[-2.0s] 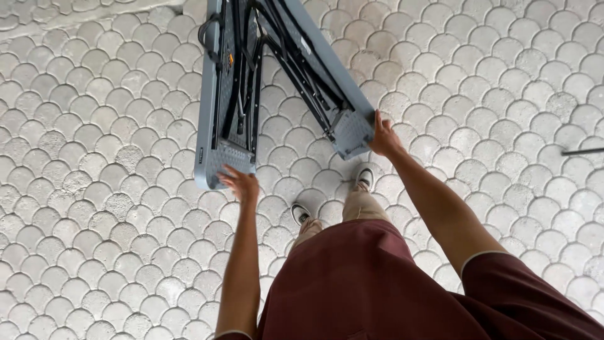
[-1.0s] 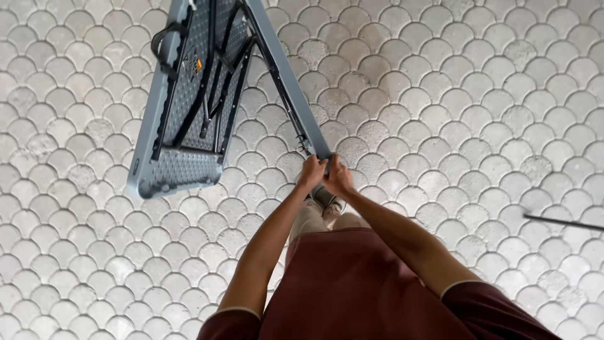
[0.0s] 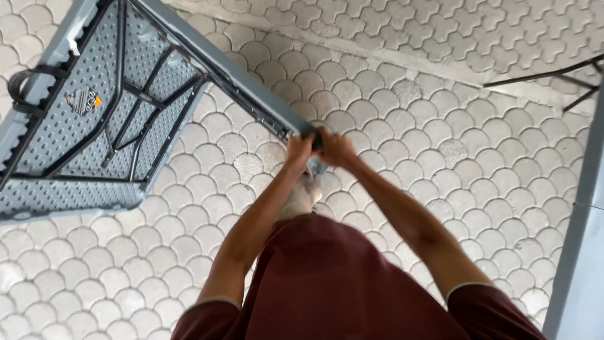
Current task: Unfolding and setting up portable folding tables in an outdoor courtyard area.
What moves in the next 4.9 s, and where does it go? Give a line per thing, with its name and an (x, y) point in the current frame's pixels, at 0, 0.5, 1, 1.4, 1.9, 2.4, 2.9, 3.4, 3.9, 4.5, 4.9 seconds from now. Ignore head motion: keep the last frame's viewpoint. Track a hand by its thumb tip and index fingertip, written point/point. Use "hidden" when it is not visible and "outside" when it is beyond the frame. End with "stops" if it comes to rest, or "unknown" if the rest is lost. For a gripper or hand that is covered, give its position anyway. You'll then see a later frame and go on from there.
gray folding table with black legs: (162, 64) (172, 25) (219, 25) (180, 51) (180, 51) (180, 51) (180, 51) (188, 46) (176, 45) (169, 67) (121, 127)
left hand: (315, 134)/(312, 142) (341, 76)/(337, 91) (340, 74)/(331, 81) (312, 141)/(304, 146) (220, 194)/(216, 191) (160, 160)/(161, 158) (98, 68)/(86, 64) (113, 54)/(92, 41) (121, 54)/(85, 30) (54, 175)/(29, 149) (32, 189)/(17, 170)
right hand: (320, 154)/(322, 135) (359, 102)/(355, 81) (378, 88)/(375, 73) (339, 106)/(330, 95) (239, 172)/(229, 168) (201, 133)/(199, 132) (153, 47)/(161, 47) (152, 38)/(163, 33) (203, 72)/(209, 71) (251, 132)/(256, 133) (260, 181)/(261, 183)

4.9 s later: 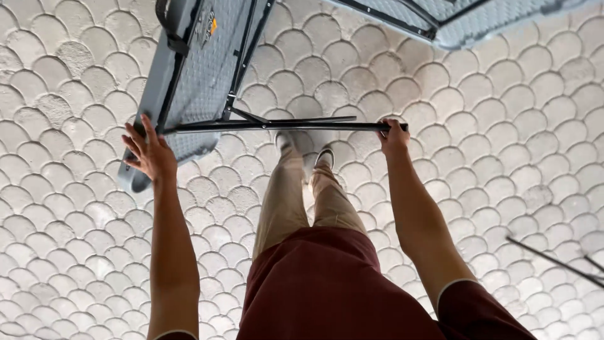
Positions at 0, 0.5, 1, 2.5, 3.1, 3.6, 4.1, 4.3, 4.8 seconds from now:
gray folding table with black legs: (215, 55) (212, 61) (220, 54) outside outside outside outside outside outside
left hand: (160, 136)/(144, 115) (171, 140)/(152, 115) (179, 156)/(153, 134) (373, 189)/(365, 175) (438, 140)/(421, 131) (340, 135)/(335, 128) (250, 103)/(254, 103) (258, 103)/(252, 99) (271, 101)/(261, 100)
right hand: (390, 118)/(389, 120) (368, 199)/(371, 201) (352, 215)/(356, 212) (399, 186)/(396, 181) (435, 103)/(431, 103) (350, 88)/(348, 88) (169, 2)/outside (175, 17)/outside (177, 32)/outside

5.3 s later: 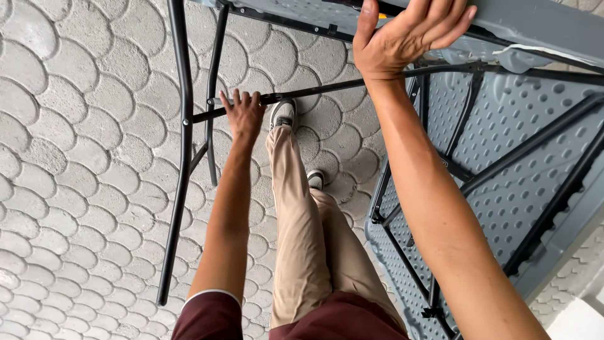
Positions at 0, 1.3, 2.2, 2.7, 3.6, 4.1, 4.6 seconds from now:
gray folding table with black legs: (481, 80) (489, 114) (489, 114) (536, 294) outside outside outside
left hand: (265, 106)/(255, 95) (273, 271)/(266, 252) outside outside (540, 339)/(514, 322) outside outside
right hand: (371, 1)/outside (403, 279)/(405, 266) outside outside outside/(524, 330) outside outside

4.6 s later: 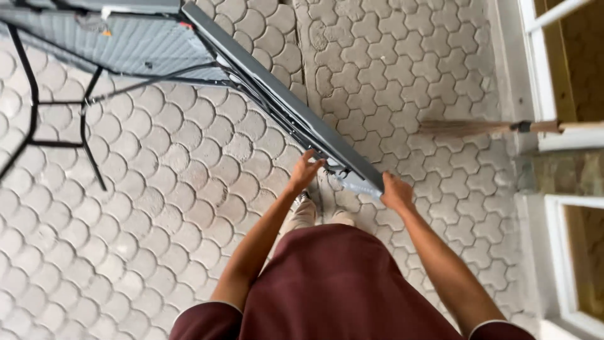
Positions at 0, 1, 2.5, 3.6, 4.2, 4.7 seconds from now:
gray folding table with black legs: (210, 52) (198, 64) (189, 10) (200, 37) (247, 89) (317, 178)
left hand: (326, 160)/(315, 150) (232, 197)/(233, 189) (201, 42)/(212, 44) (170, 78)/(185, 88) (177, 176)/(177, 182) (200, 238)/(197, 236)
right hand: (385, 193)/(387, 180) (267, 152)/(271, 143) (207, 16)/(218, 25) (192, 68)/(193, 65) (232, 194)/(231, 189) (223, 254)/(226, 251)

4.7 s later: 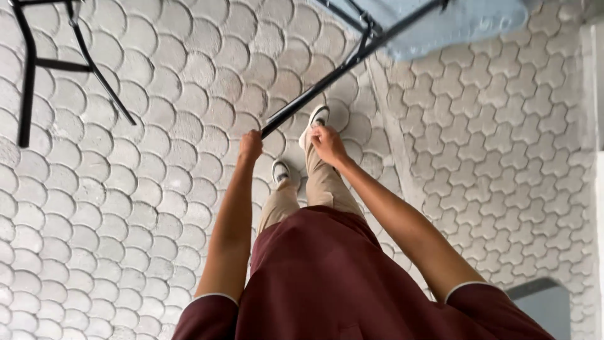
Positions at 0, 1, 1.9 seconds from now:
gray folding table with black legs: (401, 24) (408, 57) outside
left hand: (263, 141)/(259, 141) (312, 185)/(306, 179) (267, 132)/(265, 123)
right hand: (311, 137)/(313, 134) (348, 180)/(349, 177) (343, 149)/(349, 148)

